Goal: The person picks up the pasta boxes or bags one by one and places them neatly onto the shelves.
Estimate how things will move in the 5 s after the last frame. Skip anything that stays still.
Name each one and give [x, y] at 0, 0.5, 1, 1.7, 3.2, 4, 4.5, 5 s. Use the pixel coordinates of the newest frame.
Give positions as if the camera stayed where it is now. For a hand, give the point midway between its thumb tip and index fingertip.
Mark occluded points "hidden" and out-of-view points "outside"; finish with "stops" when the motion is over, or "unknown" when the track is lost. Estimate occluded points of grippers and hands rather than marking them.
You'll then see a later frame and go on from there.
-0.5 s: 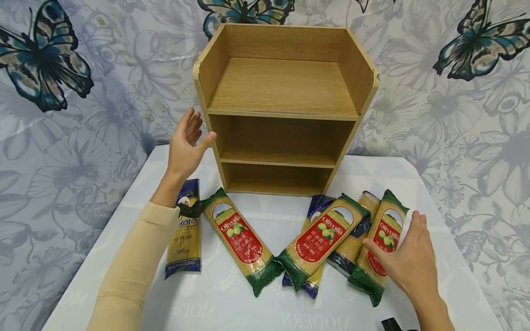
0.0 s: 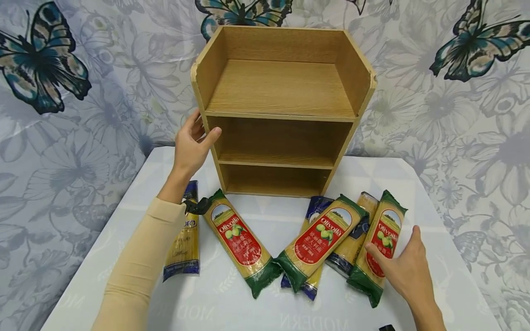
green and red Olivoila spaghetti bag: [378, 247] [378, 247] [380, 247] [381, 247] [383, 248] [390, 241] [401, 232] [424, 217]
left hand: [209, 116] [217, 119] [214, 121] [215, 123] stops
right hand: [396, 237] [397, 245] [391, 251] [385, 255] [385, 257] [395, 252] [406, 243] [432, 232]

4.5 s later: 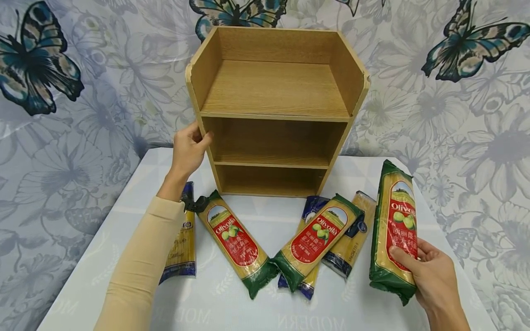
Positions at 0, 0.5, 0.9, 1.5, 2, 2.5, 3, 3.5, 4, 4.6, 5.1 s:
green and red Olivoila spaghetti bag: [395, 230] [416, 214] [432, 201] [431, 185] [416, 170] [379, 148] [359, 141] [349, 139] [341, 129] [337, 116] [334, 116]
right hand: [400, 241] [424, 229] [443, 215] [446, 199] [433, 181] [396, 159] [370, 151] [356, 144] [348, 134] [342, 122] [343, 119]

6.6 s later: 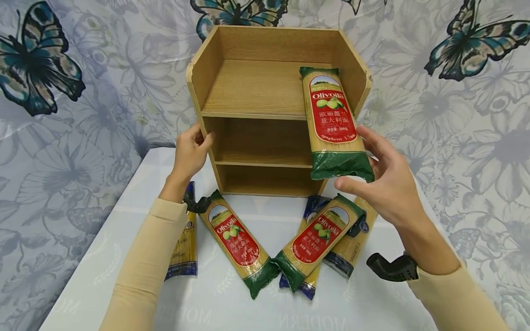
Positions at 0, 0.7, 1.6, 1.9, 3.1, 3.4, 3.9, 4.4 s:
green and red Olivoila spaghetti bag: [334, 120] [330, 113] [326, 94] [325, 90] stops
right hand: [348, 151] [345, 139] [341, 120] [341, 115] [343, 113] [343, 118] [354, 133] [350, 164]

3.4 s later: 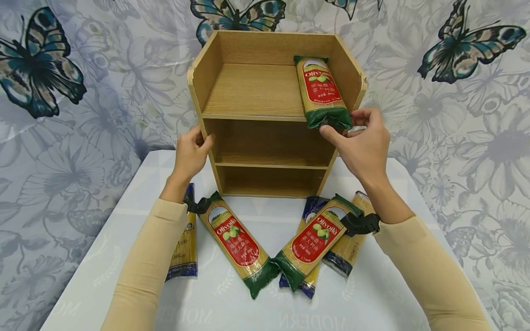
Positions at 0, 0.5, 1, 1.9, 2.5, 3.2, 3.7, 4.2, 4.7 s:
right hand: [340, 119] [351, 133] [347, 164] [337, 210] [331, 233] [327, 249] [318, 251] stops

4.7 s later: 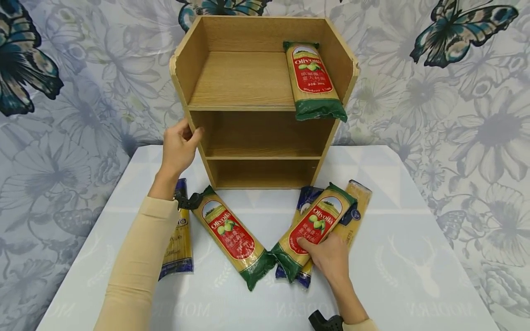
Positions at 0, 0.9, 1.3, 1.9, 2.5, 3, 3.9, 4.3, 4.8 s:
green and red Olivoila spaghetti bag: [314, 230] [316, 233] [319, 235] [328, 232] [350, 220] [368, 208] [391, 172] [373, 153] [324, 142]
right hand: [308, 242] [312, 241] [316, 237] [327, 234] [353, 223] [374, 212] [403, 183] [385, 152] [332, 136]

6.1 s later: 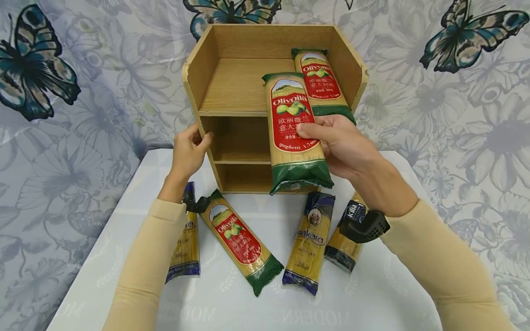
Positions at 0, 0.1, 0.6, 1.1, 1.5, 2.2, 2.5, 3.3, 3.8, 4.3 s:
green and red Olivoila spaghetti bag: [295, 130] [293, 130] [289, 124] [293, 107] [292, 106] [294, 106] [294, 105] [285, 93] [283, 86] [283, 82]
right hand: [295, 123] [293, 122] [289, 118] [304, 91] [302, 101] [307, 128] [306, 135] [293, 121] [294, 113] [297, 107]

